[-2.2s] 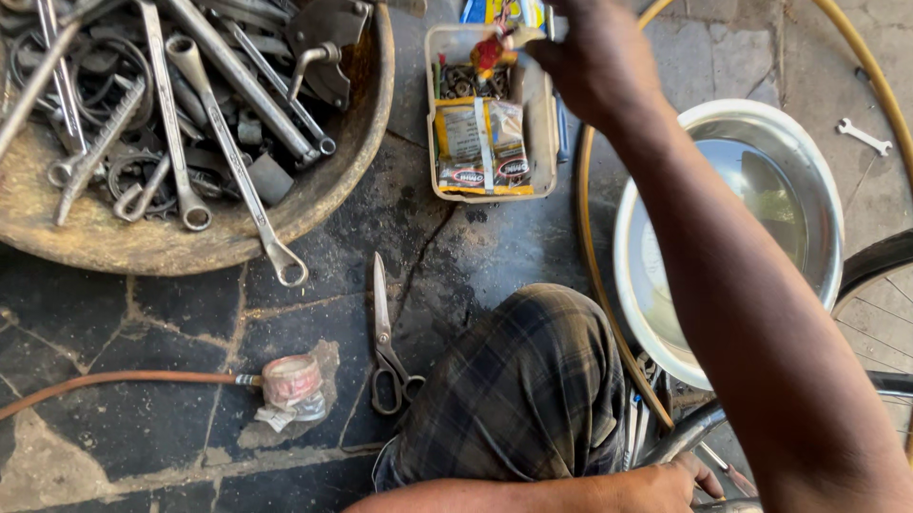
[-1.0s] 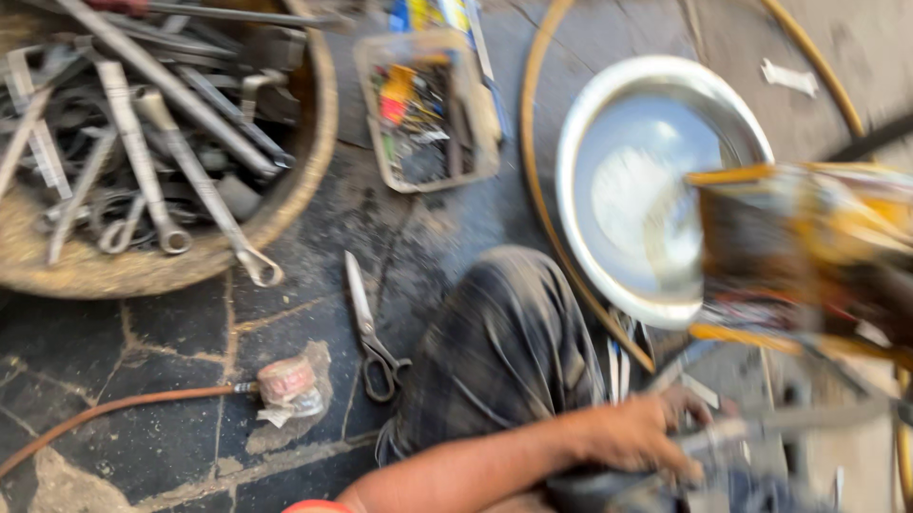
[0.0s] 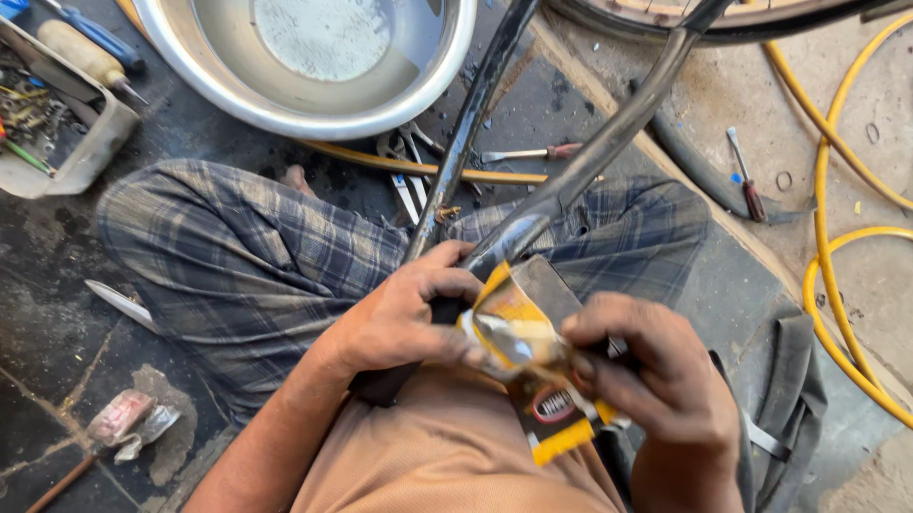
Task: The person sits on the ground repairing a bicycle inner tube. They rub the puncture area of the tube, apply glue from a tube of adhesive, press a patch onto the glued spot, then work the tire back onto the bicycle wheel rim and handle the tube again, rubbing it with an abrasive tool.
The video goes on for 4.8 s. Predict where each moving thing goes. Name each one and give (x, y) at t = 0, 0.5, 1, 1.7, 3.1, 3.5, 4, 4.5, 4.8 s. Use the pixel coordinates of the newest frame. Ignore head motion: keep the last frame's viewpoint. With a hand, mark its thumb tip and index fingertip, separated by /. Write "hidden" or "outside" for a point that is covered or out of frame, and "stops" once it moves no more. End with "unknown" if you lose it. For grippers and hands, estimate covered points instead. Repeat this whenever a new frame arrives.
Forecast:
yellow and black patch packet: (535, 356) (534, 332) (525, 322) (515, 319) (516, 312) (514, 310) (514, 303) (518, 301) (502, 303)
black bicycle inner tube: (521, 231) (505, 218) (503, 217) (498, 219) stops
left hand: (471, 363)/(489, 303) (462, 333)/(474, 297) (470, 329)/(475, 291) (472, 326)/(474, 289) (479, 321)/(472, 287) (481, 320)/(473, 287) (479, 317)/(468, 290) (478, 311)/(458, 295) (479, 312)/(468, 286)
right hand: (593, 370)/(585, 336) (630, 362)/(635, 328) (574, 326)/(588, 314) (558, 335)/(569, 320) (567, 310)/(577, 304) (563, 310)/(571, 311) (565, 310)/(560, 301) (567, 324)/(553, 301) (540, 323)/(546, 311)

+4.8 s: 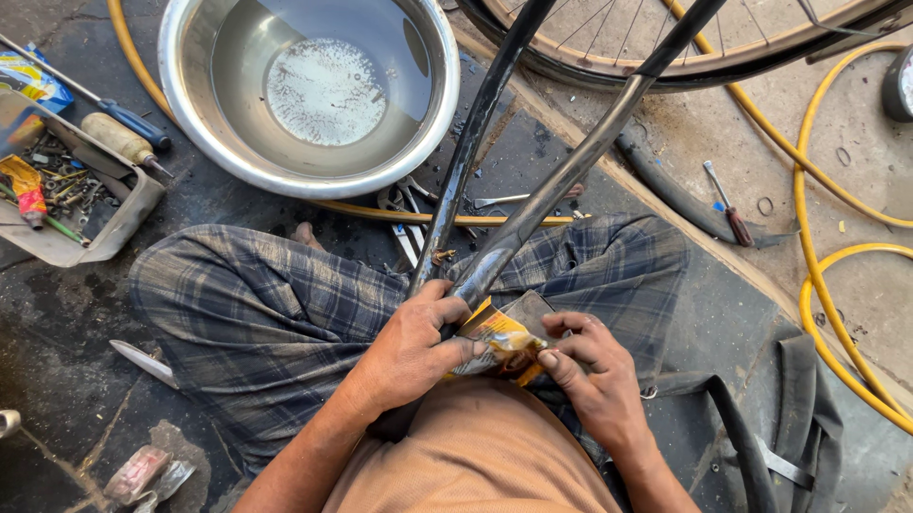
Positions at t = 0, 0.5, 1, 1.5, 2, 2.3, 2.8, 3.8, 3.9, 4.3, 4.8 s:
yellow and black patch packet: (502, 342) (519, 340) (521, 349) (528, 348) (524, 345) (508, 344) (510, 345) (510, 341) (509, 343) stops
black bicycle inner tube: (489, 262) (508, 269) (505, 270) (507, 277) (504, 269) (504, 272) (503, 268) stops
left hand: (481, 352)/(469, 327) (485, 361)/(478, 337) (486, 366)/(484, 339) (490, 370)/(484, 342) (497, 375)/(498, 321) (495, 361)/(494, 331) (488, 357)/(489, 331) (485, 356)/(483, 335) (486, 358)/(486, 334) (482, 353)/(485, 324) (491, 360)/(485, 330)
right hand: (541, 359)/(546, 347) (534, 363)/(527, 338) (516, 377)/(511, 344) (529, 360)/(532, 332) (538, 360)/(549, 348) (533, 361)/(534, 344) (534, 356)/(537, 344) (539, 351)/(539, 334) (540, 349)/(543, 338) (551, 351)/(549, 334) (544, 339)/(538, 323)

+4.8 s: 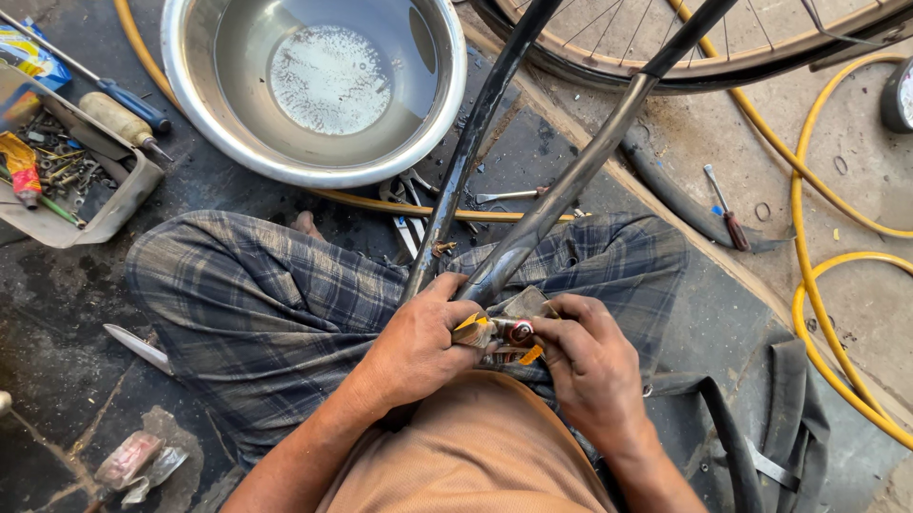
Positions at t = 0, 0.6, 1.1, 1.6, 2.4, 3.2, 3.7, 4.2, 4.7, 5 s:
yellow and black patch packet: (499, 338) (499, 337) (495, 330) (491, 326) (496, 340) (696, 344) (702, 338) stops
black bicycle inner tube: (499, 262) (497, 260) (490, 258) (503, 261) (498, 262) (477, 260) (444, 241) (447, 239) (450, 225) (449, 223)
small round tube patch: hidden (555, 340) (564, 316) hidden hidden hidden hidden hidden hidden hidden
left hand: (488, 356)/(483, 327) (480, 351)/(478, 326) (476, 344)/(468, 321) (494, 358)/(476, 307) (485, 357)/(475, 329) (452, 359)/(452, 336) (416, 320)/(419, 309) (413, 316)/(417, 305) (413, 296)/(417, 291) (410, 291)/(417, 287)
right hand: (541, 337)/(537, 321) (567, 336)/(567, 333) (583, 319)/(573, 319) (516, 363)/(520, 344) (515, 385)/(516, 369) (735, 351)/(744, 352) (750, 321)/(756, 306) (482, 254)/(472, 248) (453, 242)/(453, 233) (447, 240)/(443, 231)

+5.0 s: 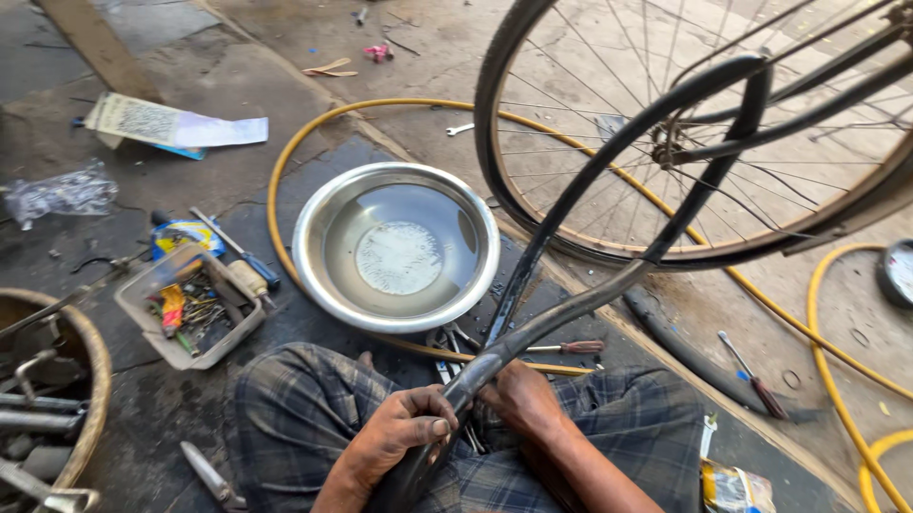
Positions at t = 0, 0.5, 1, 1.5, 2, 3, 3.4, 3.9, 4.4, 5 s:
black bicycle inner tube: (482, 369) (482, 370) (480, 371) (477, 366) (480, 382) (503, 402) (510, 396) (514, 395) (504, 387) (508, 383)
small round tube patch: hidden hidden hidden hidden hidden hidden (530, 459) (510, 462) (507, 456) (502, 455)
left hand: (446, 427)/(452, 426) (450, 421)/(455, 422) (449, 420)/(454, 419) (443, 417)/(454, 398) (442, 448)/(455, 377) (447, 471)/(481, 399) (482, 474)/(499, 461) (495, 467)/(500, 463) (497, 458)/(492, 448) (486, 458)/(488, 446)
right hand: (480, 389)/(477, 381) (479, 393)/(484, 385) (485, 386)/(488, 376) (528, 409)/(527, 406) (664, 474)/(667, 457) (626, 469)/(638, 443) (540, 469)/(556, 439) (511, 481)/(529, 464) (520, 485)/(539, 445) (581, 437)/(583, 413)

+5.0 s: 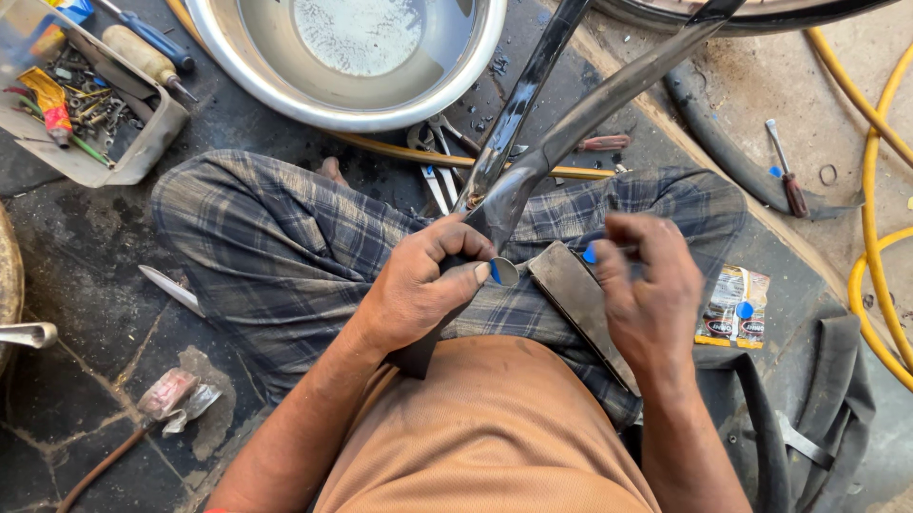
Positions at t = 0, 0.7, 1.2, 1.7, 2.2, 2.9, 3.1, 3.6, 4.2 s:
black bicycle inner tube: (514, 190) (520, 205) (514, 206) (523, 227) (525, 228) (544, 235) (540, 227) (531, 216) (531, 196)
small round tube patch: (504, 271) (507, 279) (540, 268) (552, 226) (532, 224) (547, 234) (542, 224) (533, 213) (530, 194)
flat rectangular abrasive block: (578, 302) (578, 302) (578, 302) (578, 302) (578, 302) (578, 302) (578, 302) (561, 272) (582, 298)
blue patch backing piece: (495, 271) (494, 272) (493, 273) (488, 298) (493, 301) (520, 313) (514, 301) hidden hidden
left hand: (485, 274)/(487, 261) (493, 281)/(499, 264) (482, 274)/(493, 275) (478, 296)/(488, 299) (480, 298)/(491, 303) (499, 310)/(511, 305) (500, 307)/(511, 301) (507, 255)/(514, 179) (524, 194)/(540, 174)
right hand: (597, 249)/(605, 223) (519, 286)/(519, 278) (558, 264)/(555, 259) (557, 244)/(567, 236) (545, 252)/(544, 235) (597, 197)/(527, 213) (622, 209)/(535, 212) (559, 280)/(560, 261) (601, 351)/(619, 312)

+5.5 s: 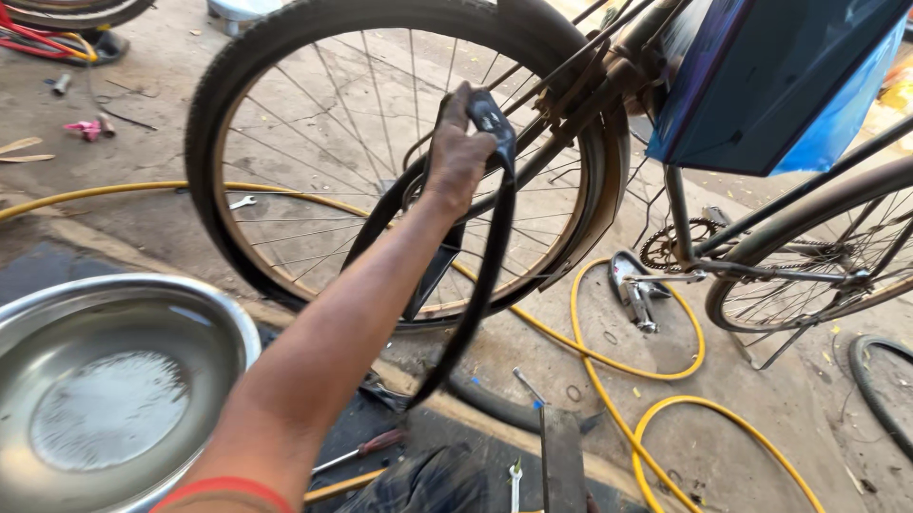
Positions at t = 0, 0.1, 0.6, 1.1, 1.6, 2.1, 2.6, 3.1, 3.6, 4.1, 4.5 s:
black bicycle inner tube: (492, 125) (494, 125) (478, 144) (472, 141) (469, 139) (467, 146) (464, 150) (462, 148) (462, 151) (458, 199) (306, 330)
small round tube patch: (488, 121) (491, 124) (478, 140) (471, 144) (469, 144) (466, 144) hidden hidden hidden hidden hidden
flat rectangular abrasive block: (562, 459) (572, 446) (475, 327) (449, 250) (478, 180) (460, 234) (377, 272) (444, 238) (455, 186) (587, 364) outside
left hand: (487, 141)/(460, 81) (499, 143)/(474, 84) (469, 174)/(454, 102) (470, 184)/(443, 104) (470, 187)/(440, 109) (471, 194)/(440, 105) (468, 193)/(441, 120) (468, 195)/(437, 109) (467, 187)/(440, 111) (438, 205)/(426, 145) (288, 372)/(304, 286)
right hand: (547, 488)/(546, 453) (551, 476)/(555, 439) (498, 405)/(496, 368) (486, 317)/(485, 294) (494, 251)/(485, 215) (480, 263)/(468, 224) (457, 298)/(464, 254) (471, 278)/(449, 239) (474, 271)/(455, 229) (569, 428)/(607, 382) (584, 508)/(601, 479)

